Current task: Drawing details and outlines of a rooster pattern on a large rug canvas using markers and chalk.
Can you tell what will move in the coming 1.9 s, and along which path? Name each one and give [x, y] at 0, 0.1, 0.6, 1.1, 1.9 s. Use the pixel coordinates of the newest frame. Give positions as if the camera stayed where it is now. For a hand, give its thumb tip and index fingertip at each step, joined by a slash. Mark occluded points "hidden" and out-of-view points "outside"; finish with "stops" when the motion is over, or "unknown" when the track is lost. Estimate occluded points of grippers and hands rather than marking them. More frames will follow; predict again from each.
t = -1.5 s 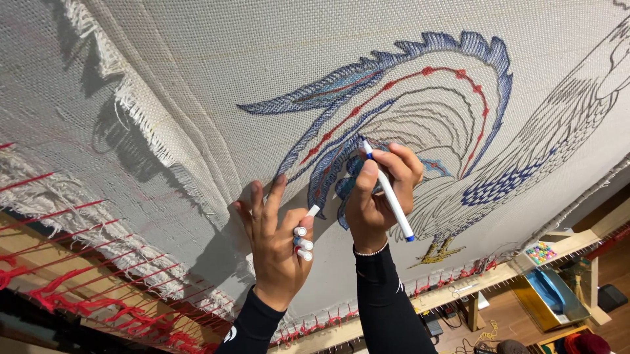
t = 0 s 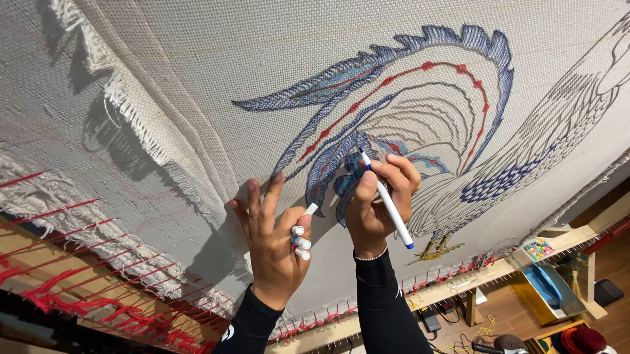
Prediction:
white marker with blue tip: [387, 200] [387, 197] [387, 198] [398, 207] [395, 204]
right hand: [369, 174]/[377, 163] [369, 171]/[375, 161] [370, 174]/[376, 164] [382, 181]/[388, 172] [378, 178]/[383, 172]

